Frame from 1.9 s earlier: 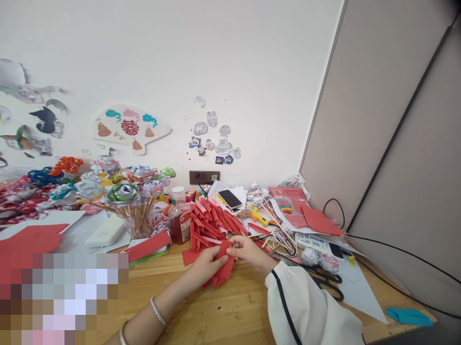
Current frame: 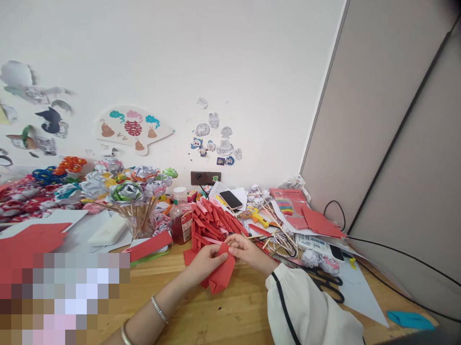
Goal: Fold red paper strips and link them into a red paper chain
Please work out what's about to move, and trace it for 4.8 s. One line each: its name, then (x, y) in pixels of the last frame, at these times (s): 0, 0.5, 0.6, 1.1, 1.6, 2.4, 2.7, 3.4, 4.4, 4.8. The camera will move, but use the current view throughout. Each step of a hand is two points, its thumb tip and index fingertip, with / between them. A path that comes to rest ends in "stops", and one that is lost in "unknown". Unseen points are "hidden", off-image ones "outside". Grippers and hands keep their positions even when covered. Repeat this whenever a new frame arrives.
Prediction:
red paper strip: (223, 267) (225, 266) (227, 266) (228, 267) (230, 270) (231, 273) (234, 272) (225, 265) (224, 272) (227, 268)
left hand: (231, 253)/(231, 259) (229, 247)/(228, 256) (223, 240)/(227, 254) (224, 244)/(230, 252) (229, 251)/(224, 261) (232, 256)/(220, 265) (232, 252)/(226, 265) (226, 244)/(225, 253) (226, 250)/(224, 256) (228, 250)/(223, 254)
right hand: (230, 249)/(226, 245) (228, 248)/(226, 246) (229, 248)/(227, 248) (229, 248)/(229, 251) (229, 248)/(227, 252) (228, 252)/(226, 256) (230, 250)/(228, 255) (229, 250)/(221, 243) (226, 253)/(230, 263) (229, 250)/(230, 256)

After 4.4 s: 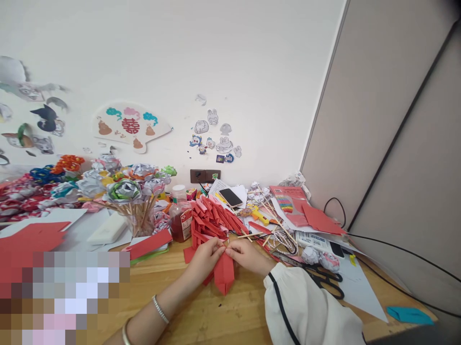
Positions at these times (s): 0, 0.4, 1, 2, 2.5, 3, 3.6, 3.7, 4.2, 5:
red paper strip: (224, 269) (227, 265) (224, 243) (224, 243) (224, 246) (225, 251) (227, 250) (227, 248) (225, 238) (225, 247)
left hand: (226, 248)/(224, 253) (228, 248)/(223, 251) (218, 238)/(211, 243) (216, 236)/(217, 236) (225, 247)/(224, 244) (225, 249)/(225, 248) (223, 245)/(220, 248) (223, 245)/(220, 247) (216, 236)/(211, 235) (229, 246)/(225, 248)
right hand: (226, 250)/(230, 260) (229, 247)/(229, 254) (232, 238)/(230, 236) (235, 237)/(231, 237) (231, 246)/(226, 242) (227, 248)/(224, 248) (233, 241)/(233, 248) (235, 239)/(236, 246) (237, 234)/(235, 228) (228, 249)/(226, 238)

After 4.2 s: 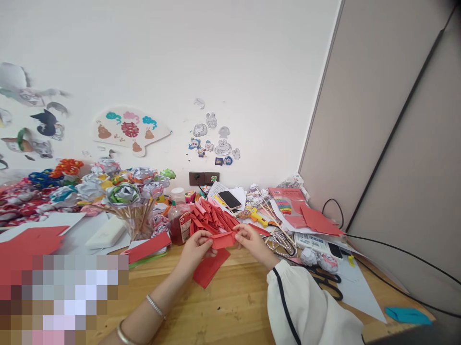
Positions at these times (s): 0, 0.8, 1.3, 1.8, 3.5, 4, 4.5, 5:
left hand: (215, 239)/(210, 237) (227, 249)/(224, 251) (220, 242)/(217, 242) (217, 241)/(216, 240) unknown
right hand: (236, 237)/(234, 230) (227, 252)/(225, 240) (230, 245)/(228, 245) (233, 239)/(229, 238) (229, 244)/(225, 248) (230, 244)/(225, 248) (229, 242)/(224, 244) (231, 241)/(225, 237)

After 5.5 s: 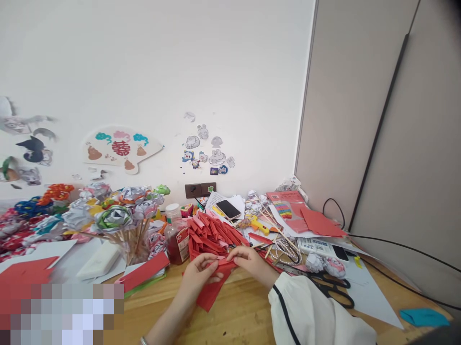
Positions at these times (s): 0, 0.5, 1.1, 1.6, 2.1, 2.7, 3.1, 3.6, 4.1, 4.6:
red paper strip: (225, 264) (224, 269) (226, 270) (221, 272) (222, 274) (223, 270) (225, 267) stops
left hand: (221, 262)/(220, 260) (225, 265)/(224, 267) (223, 265)/(219, 270) (225, 268)/(222, 267) (221, 265)/(220, 269) (223, 265)/(216, 275) (221, 262)/(216, 272) (218, 263)/(216, 276) (216, 266)/(211, 274) (216, 266)/(209, 275)
right hand: (233, 259)/(228, 260) (227, 266)/(223, 266) (231, 262)/(231, 266) (229, 269)/(226, 265) (228, 271)/(226, 269) (229, 267)/(233, 269) (234, 260)/(236, 267) (237, 256)/(239, 262) (236, 258)/(239, 265) (235, 259)/(240, 266)

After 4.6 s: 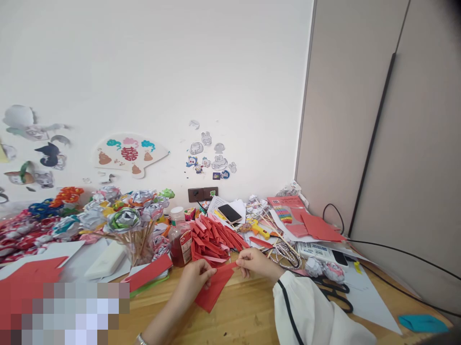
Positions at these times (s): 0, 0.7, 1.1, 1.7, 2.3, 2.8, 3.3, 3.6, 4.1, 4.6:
red paper strip: (226, 268) (242, 248) (239, 246) (239, 246) hidden hidden hidden hidden hidden hidden
red paper strip: (213, 289) (218, 282) (222, 278) (221, 278) (220, 274) (220, 280) (221, 277) stops
left hand: (218, 268)/(211, 277) (219, 291)/(218, 274) (215, 289)/(223, 272) (216, 288)/(223, 266) (220, 275)/(222, 264) (223, 273)/(224, 274) (224, 270)/(224, 278) (227, 271)/(228, 273) (228, 273)/(230, 278) (232, 276)/(231, 277)
right hand: (237, 261)/(241, 269) (247, 245)/(246, 251) (233, 269)/(232, 267) (232, 268)/(234, 273) (231, 257)/(226, 255) (226, 266)/(225, 272) (226, 264)/(224, 268) (227, 263)/(228, 257) stops

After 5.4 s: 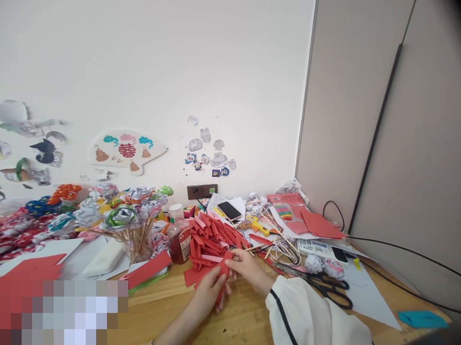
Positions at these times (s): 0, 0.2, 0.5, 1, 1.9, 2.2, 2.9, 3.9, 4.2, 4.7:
left hand: (231, 272)/(230, 280) (232, 274)/(230, 283) (232, 275)/(224, 284) (233, 282)/(226, 284) (226, 266)/(231, 278) (230, 269)/(229, 274) (229, 266)/(230, 272) (226, 269)/(229, 271) stops
right hand: (227, 261)/(226, 262) (224, 270)/(224, 270) (224, 265)/(226, 266) (227, 259)/(228, 265) (231, 254)/(232, 264) (230, 253)/(229, 265) (234, 252)/(227, 260) (228, 262)/(227, 263) (226, 266)/(226, 268) (226, 266)/(226, 273)

